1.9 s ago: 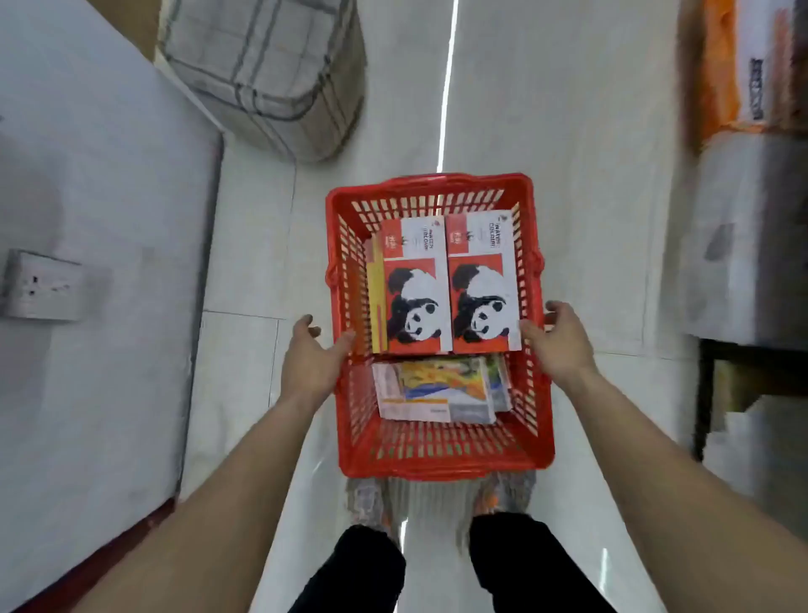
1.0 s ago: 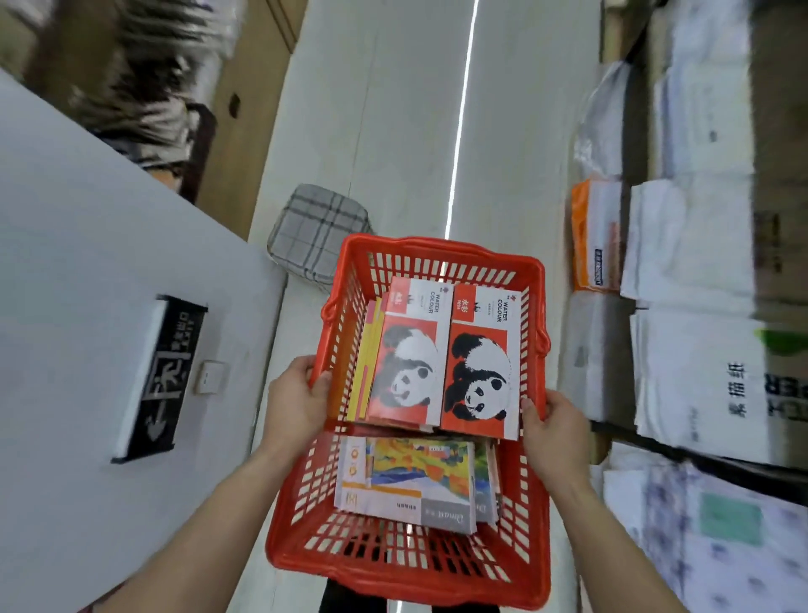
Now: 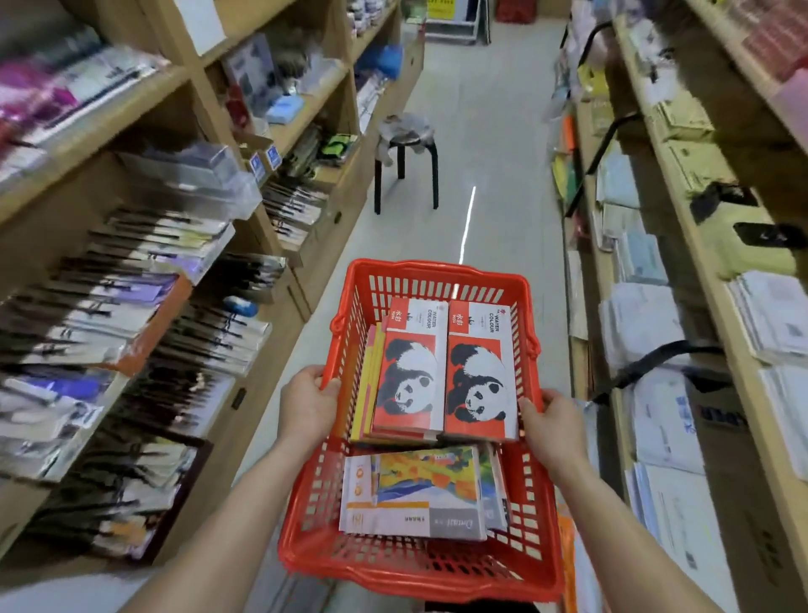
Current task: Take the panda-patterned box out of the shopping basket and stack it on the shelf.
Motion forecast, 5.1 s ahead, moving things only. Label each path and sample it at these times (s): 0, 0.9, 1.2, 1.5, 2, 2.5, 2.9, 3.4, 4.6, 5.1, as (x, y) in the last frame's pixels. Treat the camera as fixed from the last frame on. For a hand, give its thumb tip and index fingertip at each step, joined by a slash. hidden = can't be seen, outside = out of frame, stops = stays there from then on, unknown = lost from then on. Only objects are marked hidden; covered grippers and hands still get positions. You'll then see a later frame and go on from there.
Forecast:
red shopping basket: (429, 430) (437, 75) (428, 53) (416, 43) (404, 65) (403, 57) stops
stack of panda watercolour boxes: (412, 367) (412, 367) (412, 367) (412, 367) (412, 367) (412, 367) (401, 88) (401, 78) (377, 62) (377, 41)
stack of panda watercolour boxes: (481, 370) (481, 370) (481, 370) (481, 370) (481, 370) (481, 370) (481, 370) (481, 370) (404, 88) (410, 49)
left hand: (337, 372)/(336, 371) (389, 82)/(386, 79) (386, 58)/(386, 60) (380, 52)/(379, 54) (376, 76)/(376, 75) (388, 68)/(383, 70) (400, 87)/(392, 93) (401, 78)/(393, 77) (377, 66)/(370, 57) (377, 39)/(369, 41)
right hand: (521, 399)/(517, 403) (483, 85)/(480, 85) (466, 64)/(464, 62) (449, 53)/(447, 57) (434, 75)/(433, 79) (430, 66)/(434, 64) (413, 83)/(419, 81) (415, 82)/(419, 80) (402, 81)/(414, 91) (411, 45)/(416, 50)

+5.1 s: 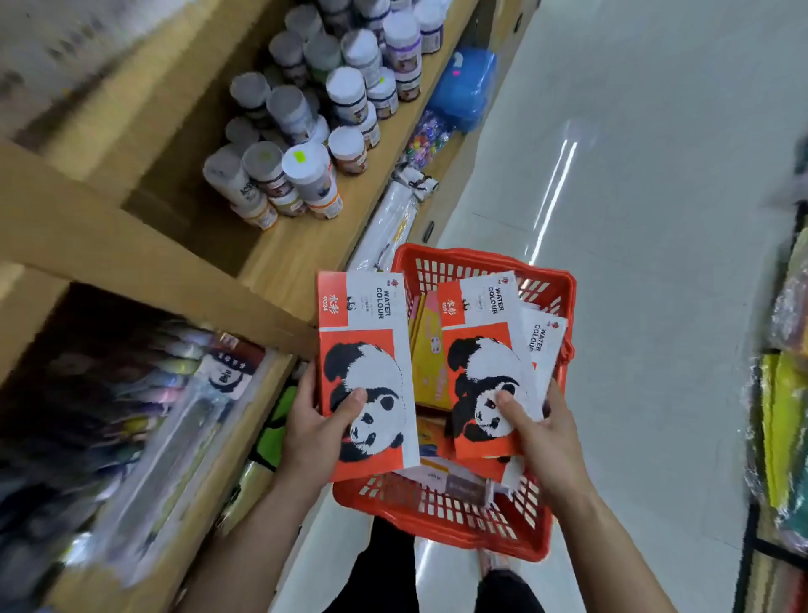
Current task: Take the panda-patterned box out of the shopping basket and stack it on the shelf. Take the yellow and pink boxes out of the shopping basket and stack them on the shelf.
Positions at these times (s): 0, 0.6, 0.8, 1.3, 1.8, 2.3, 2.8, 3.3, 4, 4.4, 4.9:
stack of panda watercolour boxes: (367, 373) hidden hidden outside hidden hidden outside outside hidden hidden hidden
stack of panda watercolour boxes: (492, 369) hidden hidden outside hidden outside outside outside hidden hidden hidden
stack of yellow and pink boxes: (429, 351) (429, 351) (429, 351) (429, 351) (429, 351) (429, 351) (429, 351) (429, 351) (429, 351) (429, 351) (452, 345)

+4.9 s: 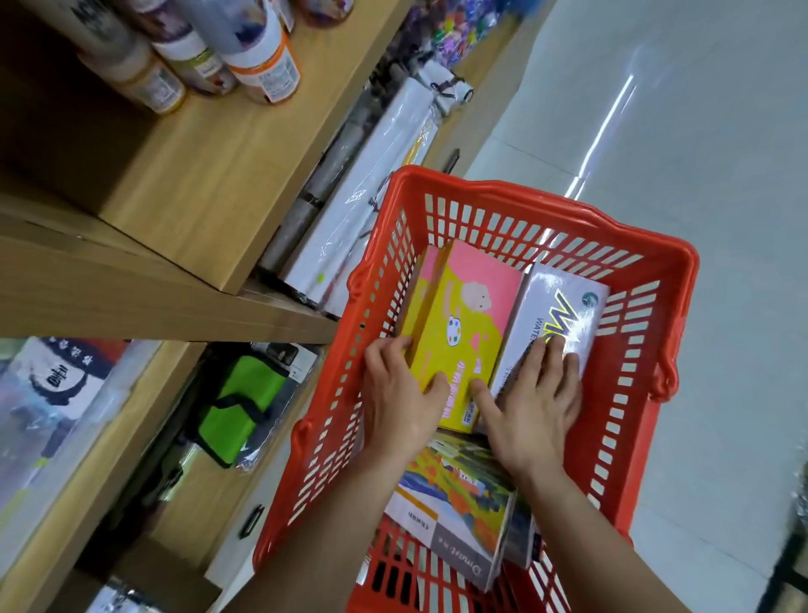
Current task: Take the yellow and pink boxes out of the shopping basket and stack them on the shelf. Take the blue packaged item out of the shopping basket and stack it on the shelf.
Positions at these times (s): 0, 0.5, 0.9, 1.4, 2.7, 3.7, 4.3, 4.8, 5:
stack of yellow and pink boxes: (465, 331) (444, 325) (313, 405) outside hidden hidden hidden hidden hidden
left hand: (445, 374)/(407, 338) (436, 381)/(374, 316) (256, 544)/(206, 448) unknown
right hand: (478, 377)/(543, 341) (506, 365)/(528, 349) (428, 422)/(430, 402) unknown

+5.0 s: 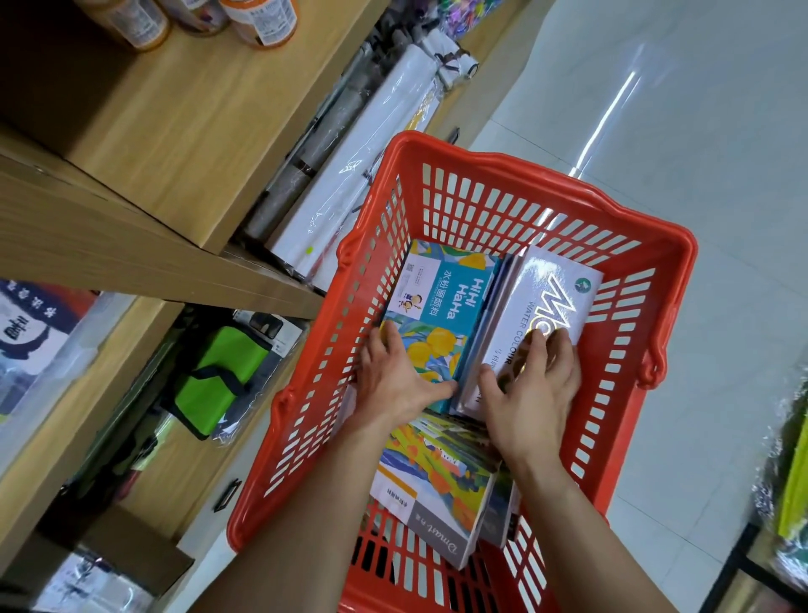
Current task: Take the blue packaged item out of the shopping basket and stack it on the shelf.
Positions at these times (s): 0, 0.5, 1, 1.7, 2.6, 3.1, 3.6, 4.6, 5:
blue HiHi HaHa paint box: (438, 322) (525, 327) (554, 361) (572, 378) (507, 354) (557, 344) (570, 419) hidden hidden
blue HiHi HaHa paint box: hidden (427, 315) (431, 310) (426, 309) (459, 326) (485, 371) (381, 411) hidden hidden
left hand: (459, 383)/(388, 318) (421, 346)/(393, 317) (459, 376)/(390, 321) (428, 370)/(441, 329) (458, 414)/(442, 338) (448, 402)/(429, 353) (325, 454)/(282, 371) unknown
right hand: (486, 364)/(539, 333) (533, 334)/(546, 314) (560, 372)/(577, 364) (576, 380)/(594, 369) (507, 351)/(505, 338) (503, 380)/(514, 365) (643, 406)/(592, 379) unknown

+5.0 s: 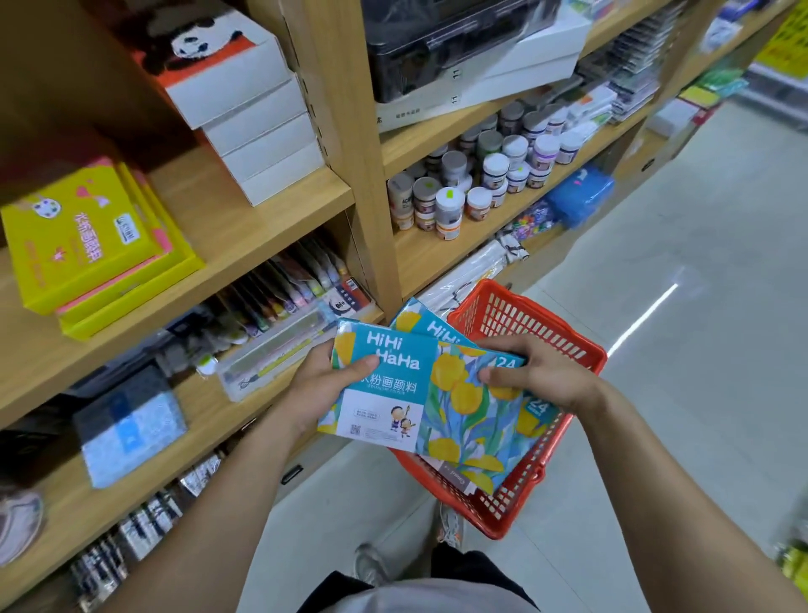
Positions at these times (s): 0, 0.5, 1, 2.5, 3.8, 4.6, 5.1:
stack of yellow and pink boxes: (91, 243) (91, 243) (91, 243) (162, 255) (175, 173) stops
blue HiHi HaHa paint box: (436, 329) (345, 327) (87, 286) (203, 241) stops
blue HiHi HaHa paint box: (423, 402) (369, 398) (180, 372) (156, 214) stops
stack of white Marie's boxes: (515, 374) (515, 374) (515, 374) (515, 374) (515, 374) (515, 374) (530, 392)
left hand: (377, 362)/(372, 356) (294, 364)/(286, 357) outside (112, 352)/(86, 306) (97, 282)/(65, 240) (428, 396)/(429, 386) (519, 402)/(497, 381)
right hand: (479, 371)/(463, 356) (353, 362)/(362, 369) (60, 357)/(87, 345) (179, 265)/(216, 254) (193, 241)/(210, 207) (536, 398)/(548, 396) (538, 421)/(584, 404)

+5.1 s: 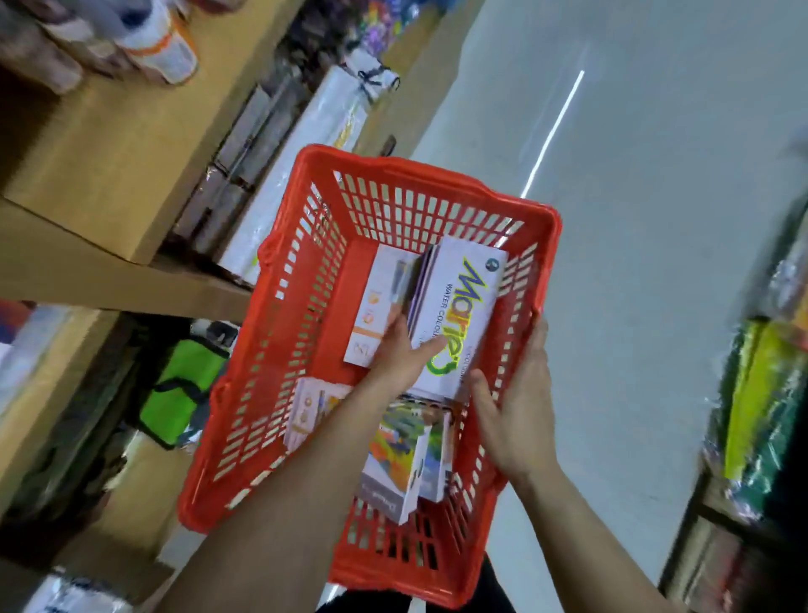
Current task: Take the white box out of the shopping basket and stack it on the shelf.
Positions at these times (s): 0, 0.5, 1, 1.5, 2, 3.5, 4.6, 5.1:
stack of white Marie's boxes: (454, 319) (455, 318) (454, 317) (407, 300) (129, 520) hidden hidden hidden
left hand: (443, 337)/(405, 310) (442, 344)/(410, 328) (450, 333)/(411, 297) (392, 331)/(356, 274) (149, 541)/(129, 440) unknown
right hand: (478, 376)/(541, 321) (469, 371)/(542, 311) (469, 372)/(540, 310) (490, 371)/(554, 321) (355, 368)/(357, 358) unknown

